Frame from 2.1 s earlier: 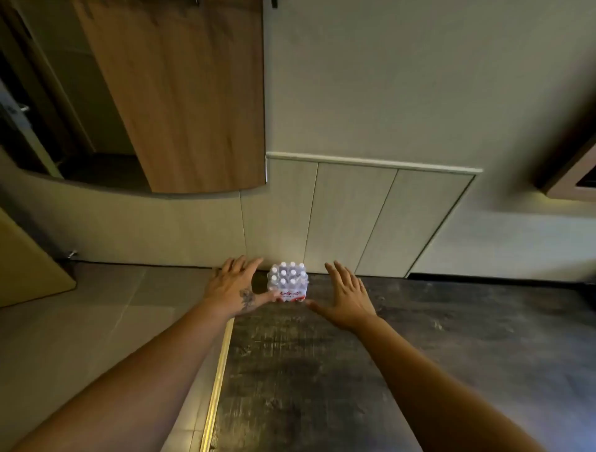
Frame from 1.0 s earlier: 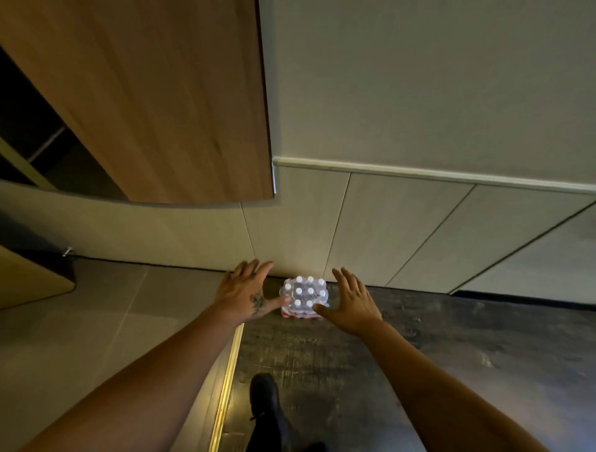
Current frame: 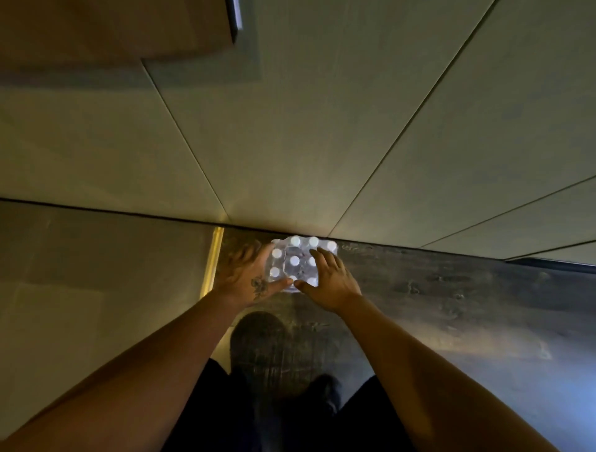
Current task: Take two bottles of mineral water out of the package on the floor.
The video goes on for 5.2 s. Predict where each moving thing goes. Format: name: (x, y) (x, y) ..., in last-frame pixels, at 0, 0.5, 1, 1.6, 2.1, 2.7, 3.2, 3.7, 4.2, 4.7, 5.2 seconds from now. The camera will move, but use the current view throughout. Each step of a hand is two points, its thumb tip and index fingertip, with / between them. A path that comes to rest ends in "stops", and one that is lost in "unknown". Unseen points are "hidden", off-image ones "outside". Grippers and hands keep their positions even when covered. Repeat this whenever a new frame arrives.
clear water bottle with white cap and red-white label: (294, 263) (294, 263) (296, 255) (295, 239) (291, 231) (291, 228) (294, 229) (288, 224) (288, 224) (285, 227) (276, 243)
clear water bottle with white cap and red-white label: (312, 263) (312, 263) (312, 263) (312, 263) (309, 262) (313, 246) (323, 233) (323, 233) (325, 227) (327, 228) (326, 246)
left hand: (292, 277)/(275, 240) (298, 273)/(283, 242) (302, 272)/(284, 240) (309, 261)/(295, 241) (304, 260)/(290, 239) (298, 258)/(289, 240) (304, 259)/(293, 238) (301, 255)/(290, 234) (301, 255)/(288, 234) (302, 262)/(290, 239) (293, 277)/(281, 253)
right hand: (295, 280)/(313, 248) (291, 268)/(294, 250) (295, 251)/(298, 242) (297, 225)/(301, 217) (307, 266)/(307, 254) (318, 234)/(321, 226) (330, 221)/(333, 209) (322, 226)/(330, 216) (310, 246)/(315, 230) (309, 255)/(321, 236) (311, 276)/(324, 252)

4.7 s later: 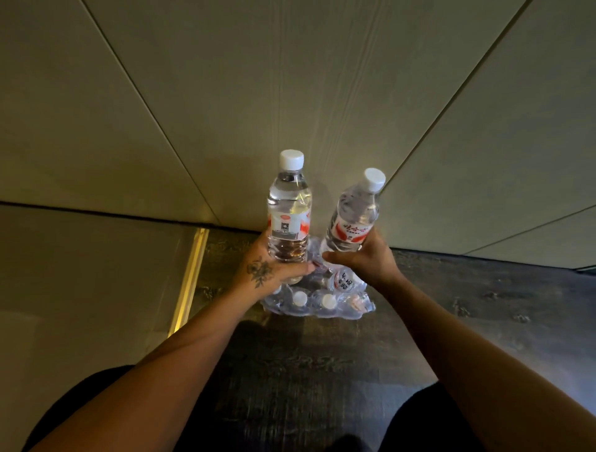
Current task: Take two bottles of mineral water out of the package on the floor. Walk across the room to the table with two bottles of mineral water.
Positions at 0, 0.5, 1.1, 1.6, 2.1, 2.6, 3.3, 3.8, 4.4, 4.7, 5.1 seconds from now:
clear water bottle with white cap and red-white label: (289, 214) (274, 234) (347, 35) hidden hidden hidden hidden hidden hidden hidden hidden
clear water bottle with white cap and red-white label: (353, 219) (363, 240) outside hidden hidden hidden hidden hidden hidden hidden hidden
left hand: (317, 269)/(298, 235) (306, 294)/(282, 253) unknown
right hand: (327, 259)/(343, 230) (338, 293)/(358, 250) outside unknown

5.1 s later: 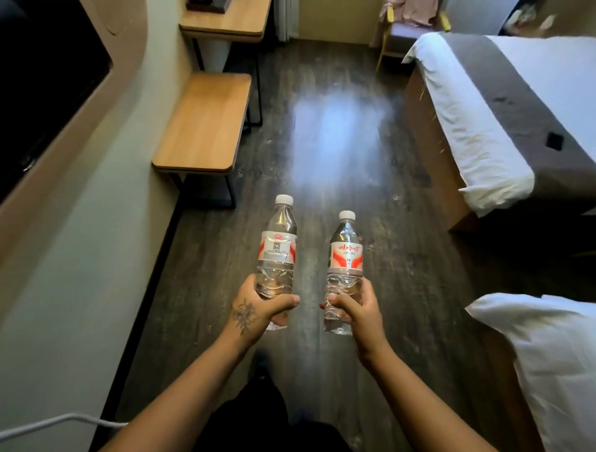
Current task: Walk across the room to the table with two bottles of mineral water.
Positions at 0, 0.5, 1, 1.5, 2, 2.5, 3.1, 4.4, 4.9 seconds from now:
clear water bottle with white cap and red-white label: (277, 261) (282, 126) (295, 64) (300, 23) outside outside outside outside outside
clear water bottle with white cap and red-white label: (345, 270) (324, 139) (331, 71) (331, 28) outside outside outside outside outside
left hand: (300, 304)/(279, 284) (294, 140)/(283, 144) (308, 73)/(295, 83) (311, 27)/(302, 40) outside/(298, 1) outside outside outside outside
right hand: (330, 299)/(342, 276) (313, 150)/(324, 149) (323, 76)/(330, 84) (326, 31)/(330, 39) (319, 2)/(325, 10) outside outside outside outside

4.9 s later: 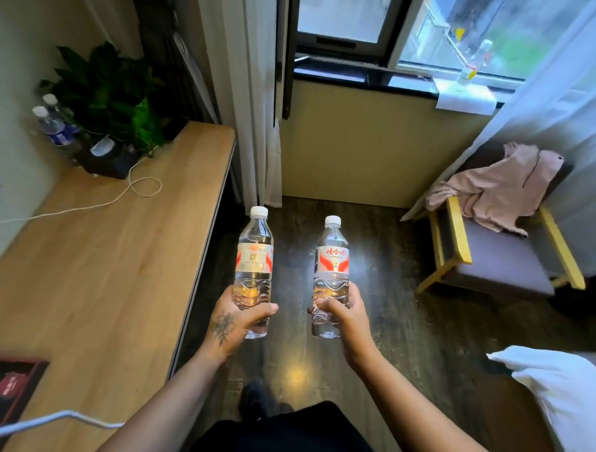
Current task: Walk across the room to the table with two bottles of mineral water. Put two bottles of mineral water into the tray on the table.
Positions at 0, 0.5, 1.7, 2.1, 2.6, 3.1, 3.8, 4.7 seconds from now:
clear water bottle with white cap and red-white label: (253, 271) (152, 267) outside outside outside outside outside outside
clear water bottle with white cap and red-white label: (331, 275) (226, 238) (94, 339) (34, 353) outside outside outside outside
left hand: (275, 309)/(262, 288) (185, 289)/(169, 277) (125, 407)/(97, 432) (46, 411)/(20, 437) outside outside outside outside
right hand: (316, 303)/(328, 283) (222, 266)/(231, 246) (125, 356)/(105, 344) (52, 382)/(51, 354) outside outside outside outside

